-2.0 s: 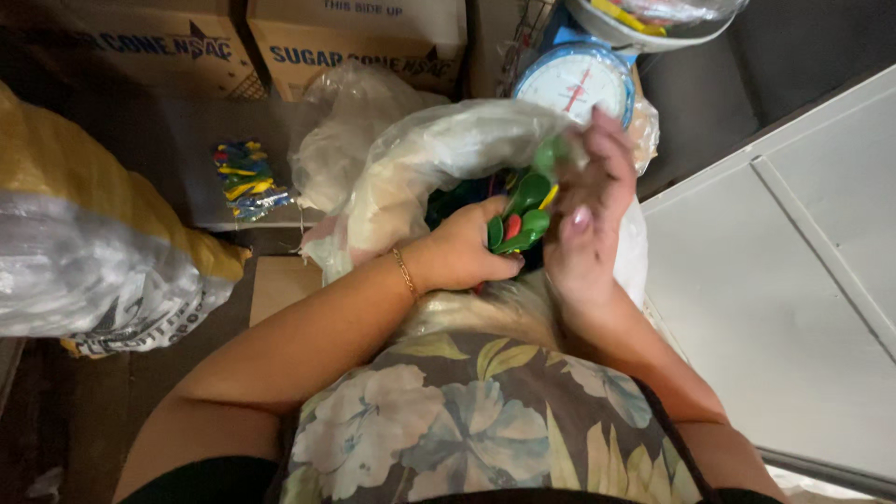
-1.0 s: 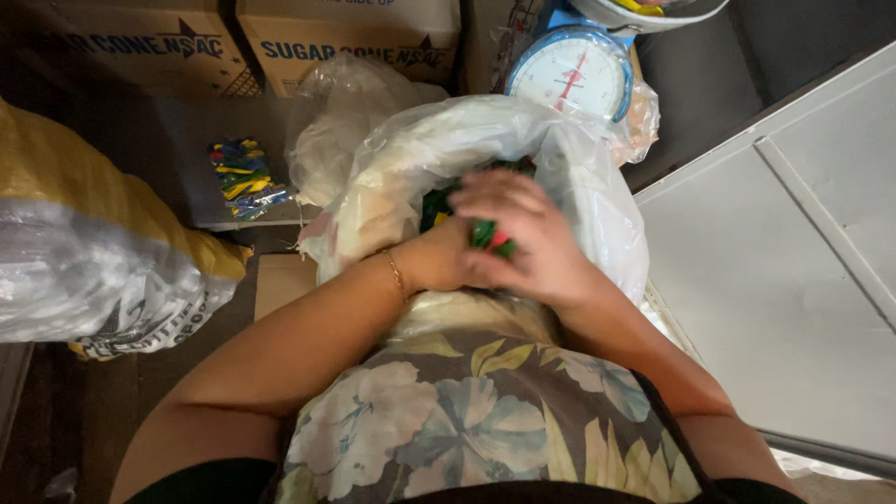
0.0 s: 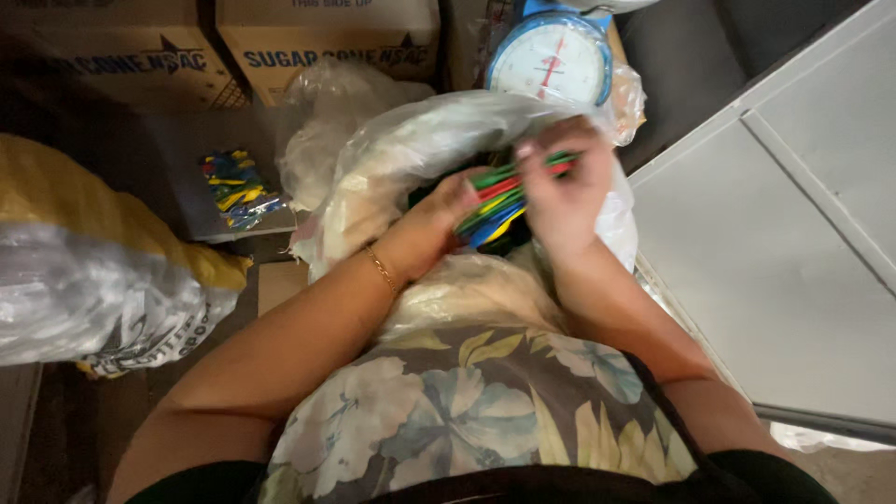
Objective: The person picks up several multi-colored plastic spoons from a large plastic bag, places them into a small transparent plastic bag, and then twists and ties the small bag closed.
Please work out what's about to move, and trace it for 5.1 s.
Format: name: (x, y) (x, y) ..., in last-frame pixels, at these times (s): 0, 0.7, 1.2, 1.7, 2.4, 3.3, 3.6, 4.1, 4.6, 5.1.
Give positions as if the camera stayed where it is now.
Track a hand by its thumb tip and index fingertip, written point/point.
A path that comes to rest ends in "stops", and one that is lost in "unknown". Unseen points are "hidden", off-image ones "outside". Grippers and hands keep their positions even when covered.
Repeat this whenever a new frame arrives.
bunch of colored plastic spoons: (504, 199) (523, 237) (650, 165) (632, 43) outside outside stops
left hand: (470, 183)/(489, 175) (520, 283)/(541, 204) (591, 203)/(620, 136) outside outside outside (520, 150)/(541, 116) (460, 193)/(466, 146) (493, 156)/(497, 136) (500, 223)/(495, 139)
right hand: (519, 148)/(544, 155) (531, 200)/(564, 195) (570, 185)/(569, 132) unknown

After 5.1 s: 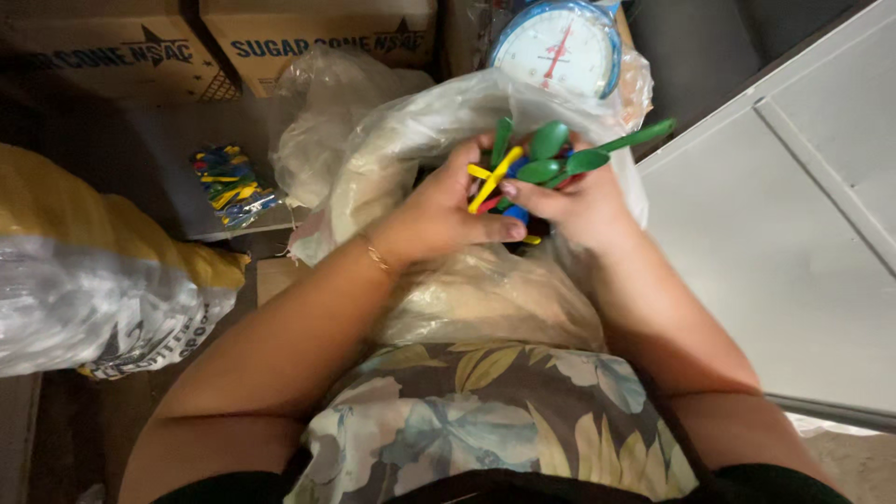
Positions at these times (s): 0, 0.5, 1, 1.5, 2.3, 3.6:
bunch of colored plastic spoons: (532, 171) (481, 173) (464, 176) (464, 173) (389, 102) (508, 163)
left hand: (513, 221)/(507, 131) (524, 216)/(492, 133) (491, 180)/(491, 143) (502, 160)/(485, 145) (415, 74)/(402, 49) (552, 195)/(553, 165)
right hand: (510, 193)/(517, 156) (470, 193)/(471, 162) (511, 190)/(519, 152) (538, 195)/(532, 195) (553, 167)/(538, 154) (588, 207)/(575, 176)

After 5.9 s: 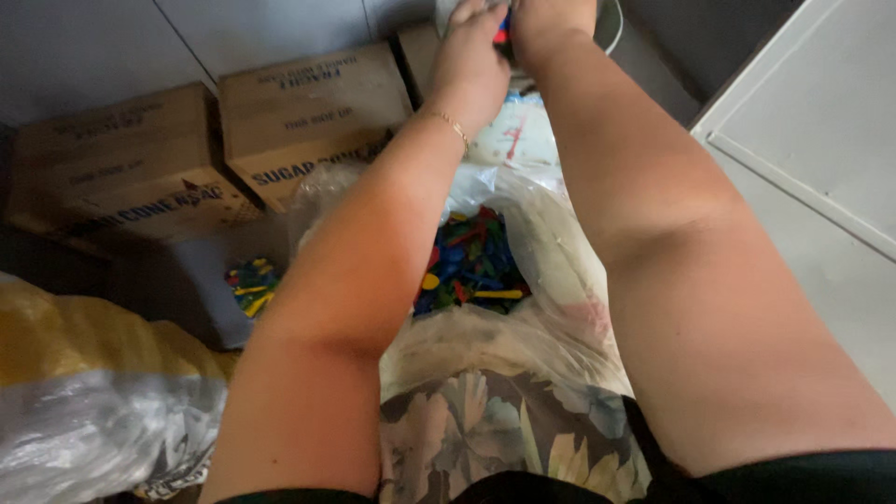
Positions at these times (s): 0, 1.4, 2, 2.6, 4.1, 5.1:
bunch of colored plastic spoons: (501, 31) hidden (504, 55) stops
bunch of colored plastic spoons: hidden hidden hidden hidden (434, 263) (424, 221)
left hand: (495, 52)/(502, 9) (473, 137)/(487, 100) (444, 316)/(427, 281) (436, 257)/(414, 239) (379, 216)/(412, 225) (457, 261)/(423, 202)
right hand: (523, 37)/(526, 15) (541, 93)/(545, 82) (490, 308)/(446, 247) (458, 286)/(460, 275) (476, 274)/(446, 227) (441, 284)/(439, 243)

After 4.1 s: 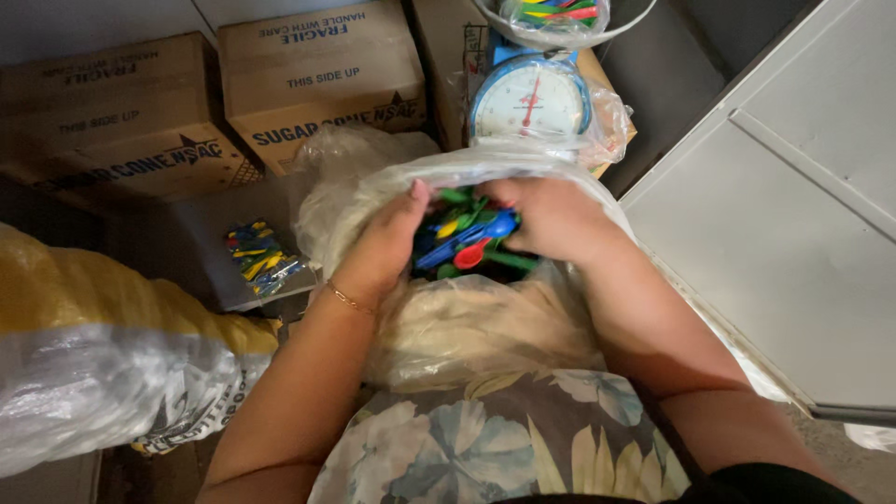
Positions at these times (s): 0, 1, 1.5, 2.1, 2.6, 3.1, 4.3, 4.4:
bunch of colored plastic spoons: (465, 234) (458, 190) (479, 213) (447, 194) (448, 205) (415, 179) (443, 185) (463, 190)
left hand: (414, 182)/(443, 196) (492, 230)/(460, 168) (497, 233)/(482, 203) (475, 213)/(454, 172) (481, 213)/(467, 188) (448, 172)/(416, 141) (509, 211)/(466, 163) (515, 224)/(473, 167)
right hand: (507, 247)/(480, 197) (470, 257)/(470, 215) (489, 222)/(486, 143) (499, 172)/(465, 177) (543, 166)/(477, 161) (507, 180)/(457, 184) (521, 193)/(478, 174) (519, 200)/(476, 179)

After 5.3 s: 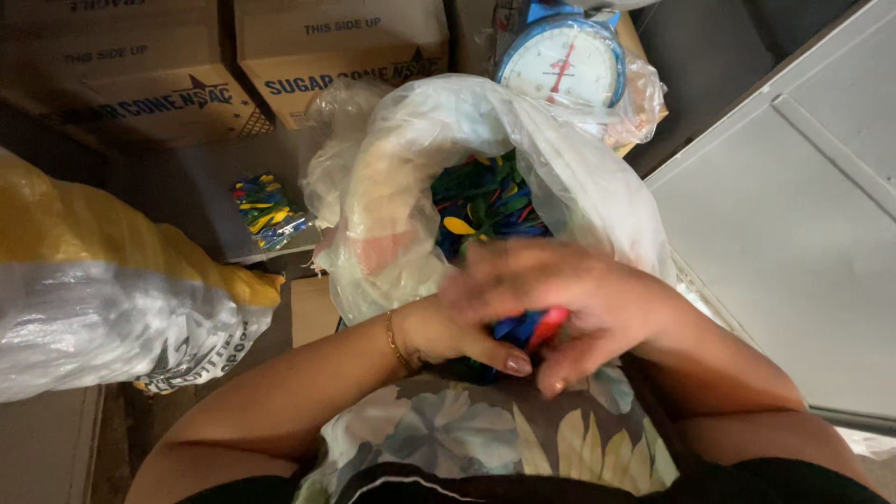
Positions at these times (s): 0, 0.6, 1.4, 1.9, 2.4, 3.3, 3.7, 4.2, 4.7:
bunch of colored plastic spoons: (521, 330) (517, 342) (735, 83) outside outside hidden hidden hidden hidden
large white plastic bag of spoons: (487, 210) (487, 210) (487, 210) (487, 210) (487, 210) (487, 210) (478, 245) (468, 250) (467, 231)
left hand: (525, 374)/(554, 332) (501, 401)/(541, 337) (610, 179)/(612, 113) outside outside (541, 123)/(545, 71) (418, 211)/(391, 152) (393, 252)/(399, 214) (464, 235)/(461, 164)
right hand: (534, 380)/(478, 307) (519, 328)/(525, 318) (677, 90)/(685, 57) outside outside (582, 105)/(580, 82) (502, 268)/(463, 205) (475, 261)/(465, 252) (451, 267)/(435, 259)

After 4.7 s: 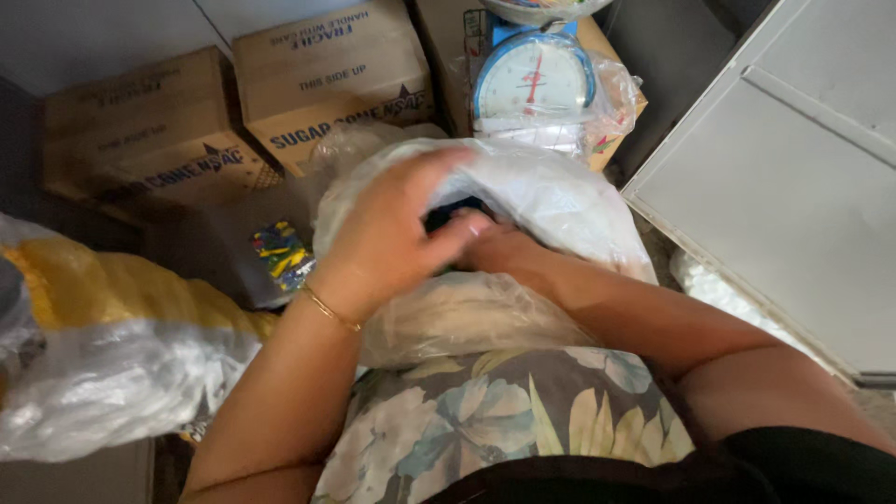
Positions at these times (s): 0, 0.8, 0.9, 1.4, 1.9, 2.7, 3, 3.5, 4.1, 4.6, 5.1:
bunch of colored plastic spoons: hidden hidden hidden (502, 212) (498, 177) (482, 250) (481, 269) (427, 177) (388, 175) (440, 186) (500, 272)
left hand: (474, 224)/(463, 158) (495, 287)/(485, 181) (493, 271)/(481, 169) (511, 273)/(472, 159) (523, 261)/(468, 121) (513, 280)/(506, 217) (509, 301)/(522, 253) (411, 147)/(419, 141) (423, 165)/(417, 146) (485, 202)/(482, 177) (531, 320)/(543, 293)
right hand: (466, 268)/(450, 262) (481, 264)/(468, 262) (482, 252)/(476, 255) (503, 237)/(492, 209) (488, 191)/(480, 164) (453, 257)/(442, 230) (456, 277)/(433, 260) (495, 284)/(495, 199) (486, 235)/(488, 178) (507, 196)/(516, 178) (489, 292)/(459, 194)

